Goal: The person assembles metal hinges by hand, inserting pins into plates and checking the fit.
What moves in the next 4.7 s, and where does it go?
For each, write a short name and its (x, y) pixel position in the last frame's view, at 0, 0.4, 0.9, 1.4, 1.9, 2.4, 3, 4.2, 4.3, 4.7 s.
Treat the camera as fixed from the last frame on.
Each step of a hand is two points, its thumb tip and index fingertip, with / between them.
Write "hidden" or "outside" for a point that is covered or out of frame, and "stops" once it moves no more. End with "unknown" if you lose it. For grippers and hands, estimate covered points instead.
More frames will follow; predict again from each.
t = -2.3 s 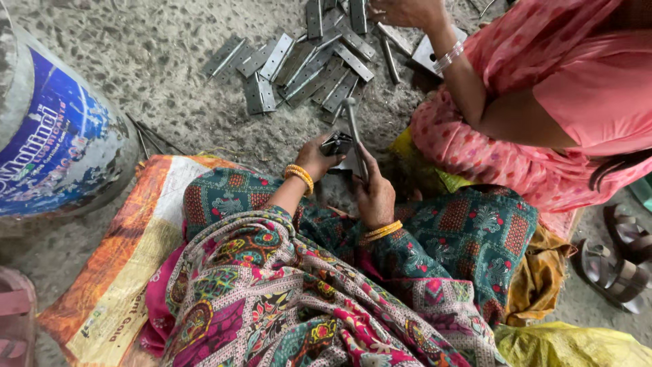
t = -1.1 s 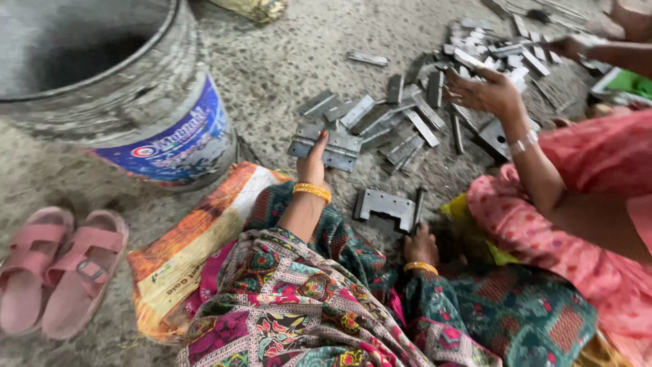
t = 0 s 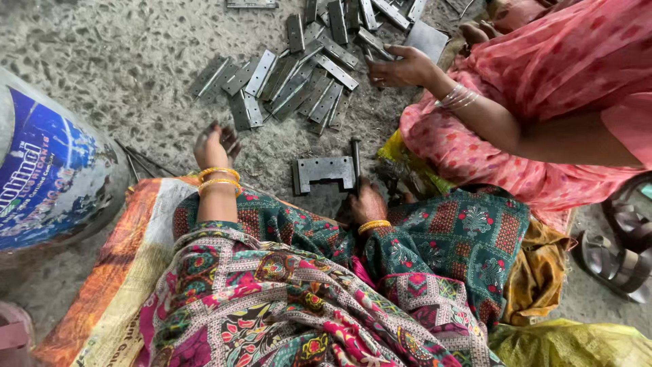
stack of steel hinges: hidden hidden hidden hidden (273, 96) (268, 117) (221, 111) (213, 112) (215, 110) (217, 115)
left hand: (217, 126)/(222, 126) (213, 125)/(215, 120) (221, 118)/(224, 116) (230, 110)/(233, 108) (244, 111)/(243, 107) (276, 130)/(277, 122) (222, 107)/(211, 128) (215, 109)/(215, 118) (217, 110)/(216, 117) (220, 113)/(217, 121)
right hand: (351, 197)/(362, 177) (345, 189)/(354, 168) (372, 57)/(356, 72) (403, 44)/(388, 52) (297, 88)/(294, 71) (272, 100)/(261, 60) (275, 102)/(273, 89) (264, 110)/(262, 94) (268, 113)/(265, 96) (283, 116)/(280, 106)

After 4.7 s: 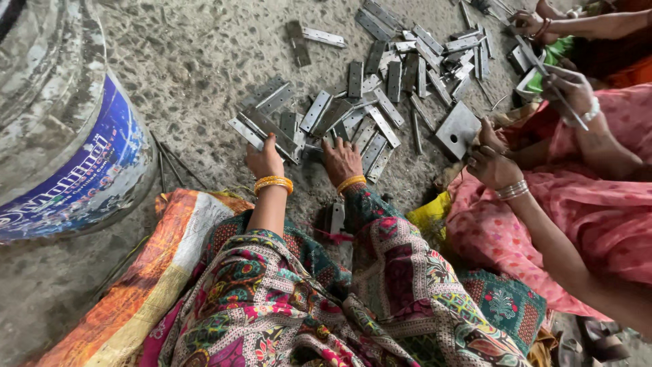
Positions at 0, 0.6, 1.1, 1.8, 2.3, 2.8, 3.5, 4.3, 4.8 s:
stack of steel hinges: (264, 134) (267, 133) (288, 147) (341, 206) (289, 153) (265, 143) (264, 141) (301, 161) (298, 178)
folded steel hinge: (318, 151) (320, 161) (342, 208) hidden hidden hidden hidden hidden hidden
left hand: (271, 134)/(260, 137) (275, 133)/(256, 137) (297, 155)/(291, 157) (340, 184)/(326, 189) (287, 149)/(291, 140) (266, 130)/(262, 128) (268, 131)/(256, 131) (297, 141)/(287, 167) (308, 181)/(296, 182)
right hand: (329, 156)/(329, 146) (332, 176)/(338, 160) (348, 220)/(345, 215) (357, 224)/(361, 208) (361, 213)/(358, 206) (329, 152)/(335, 146) (476, 117)/(465, 108) (350, 178)/(355, 164) (370, 259)/(386, 243)

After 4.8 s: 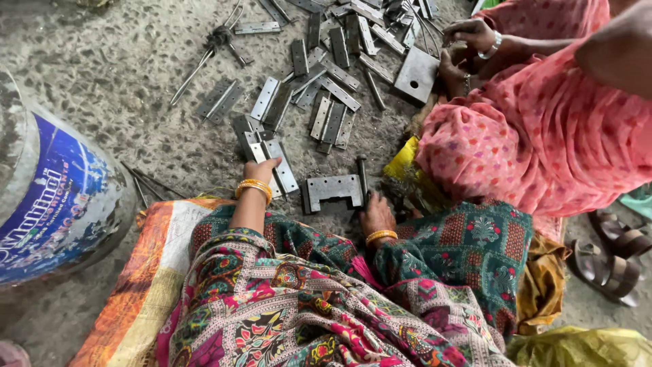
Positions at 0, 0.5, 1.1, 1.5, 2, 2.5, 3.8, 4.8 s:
long steel bolt: (363, 181) (363, 178) (395, 142) (347, 165) (369, 151) (384, 132) (362, 149) (351, 167)
stack of steel hinges: (270, 161) (331, 160) (341, 172) (337, 174) (340, 176) (335, 172) (336, 176) (318, 163)
left hand: (278, 160)/(271, 165) (338, 167)/(327, 156) (340, 181)/(334, 169) (333, 187)/(333, 170) (335, 185)/(330, 173) (339, 181)/(329, 165) (339, 182)/(331, 165) (322, 172)/(312, 163)
right hand: (363, 214)/(374, 194) (366, 206)/(372, 188) (392, 176)/(403, 154) (362, 200)/(358, 171) (368, 186)/(377, 159) (383, 175)/(396, 147) (372, 190)/(382, 164) (356, 198)/(354, 183)

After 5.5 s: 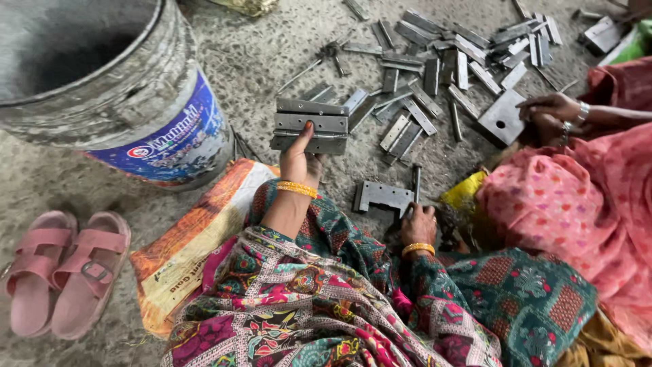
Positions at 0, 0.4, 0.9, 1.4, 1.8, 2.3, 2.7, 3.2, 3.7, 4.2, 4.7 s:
stack of steel hinges: (311, 127) (104, 21) hidden hidden hidden hidden hidden hidden hidden hidden hidden
hooked metal rod with dark lump: (323, 56) (323, 56) (323, 56) (323, 56) (323, 56) (323, 56) (323, 56) (323, 56) (330, 56) (360, 105) (396, 45)
left hand: (307, 126)/(302, 120) (122, 14)/outside (140, 6)/(114, 14) (140, 15)/(127, 38) (138, 25)/(129, 40) (186, 57)/(178, 44) (315, 127)/(307, 118) (303, 102)/(291, 92) (312, 105)/(311, 103) (360, 154)/(357, 148) (405, 155)/(398, 153)
right hand: (406, 218)/(412, 203) (402, 218)/(411, 203) (404, 217)/(414, 204) (406, 215)/(418, 204) (405, 215)/(416, 204) (406, 216)/(416, 206) (409, 211)/(420, 201) (408, 207)/(419, 202) (411, 198)/(423, 189) (366, 141)/(362, 141) (391, 87)/(392, 85)

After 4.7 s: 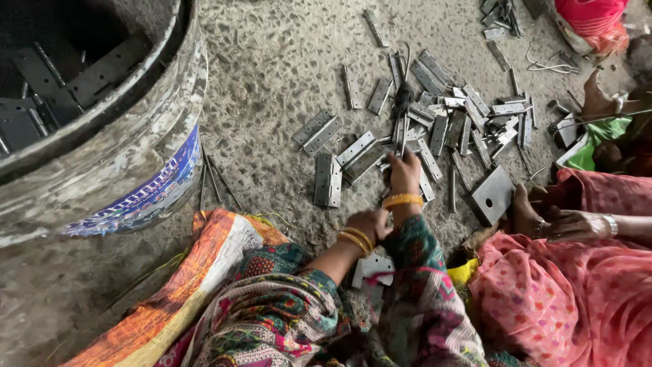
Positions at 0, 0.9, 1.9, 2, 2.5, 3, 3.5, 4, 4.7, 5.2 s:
hooked metal rod with dark lump: (402, 110) (369, 103) (394, 159) (384, 186) (375, 113) (399, 200) (434, 171) (412, 163) (421, 101) (406, 59)
left hand: (388, 229)/(380, 222) (393, 235)/(390, 238) (381, 233)/(372, 226) (377, 232)/(366, 225) (378, 229)/(367, 217) (376, 230)/(365, 220) (377, 238)/(365, 229) (379, 226)/(367, 219) (384, 235)/(369, 229) (376, 240)/(378, 235)
right hand: (390, 155)/(391, 152) (381, 146)/(380, 126) (393, 211)/(396, 194) (392, 241)/(394, 218) (382, 165)/(385, 143) (421, 258)/(417, 237) (448, 232)/(446, 211) (417, 228)/(413, 219) (438, 164)/(447, 151) (522, 166)/(503, 168)

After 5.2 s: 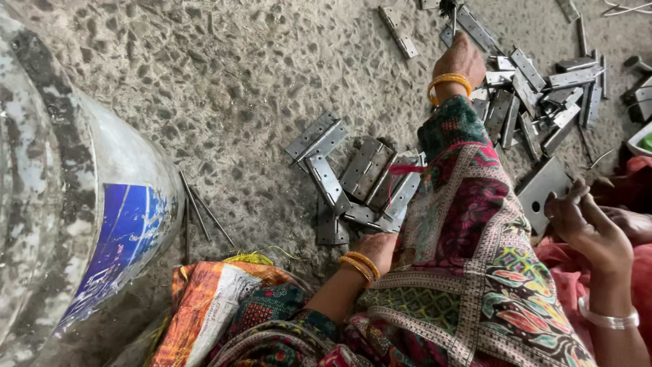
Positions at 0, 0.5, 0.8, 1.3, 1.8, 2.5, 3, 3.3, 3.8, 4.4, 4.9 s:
hooked metal rod with dark lump: (453, 12) (469, 87) (459, 82) (495, 114) (447, 27) (484, 105) (474, 69) (505, 131) (463, 31) hidden hidden
left hand: (387, 251)/(391, 242) (409, 243)/(395, 228) (415, 244)/(406, 227) (416, 238)/(402, 225) (397, 241)/(383, 226) (408, 235)/(394, 220) (403, 233)/(393, 221) (407, 234)/(394, 221) (405, 273)/(393, 260) (402, 296)/(400, 302) (399, 276)/(400, 264)
right hand: (589, 190)/(561, 188) (583, 200)/(548, 183) (568, 225)/(544, 206) (536, 173)/(535, 159) (499, 133)/(504, 115) (517, 168)/(506, 145) (498, 121)/(495, 101) (539, 181)/(527, 163) (569, 204)/(551, 196) (581, 228)/(556, 223) (550, 212)/(548, 194)

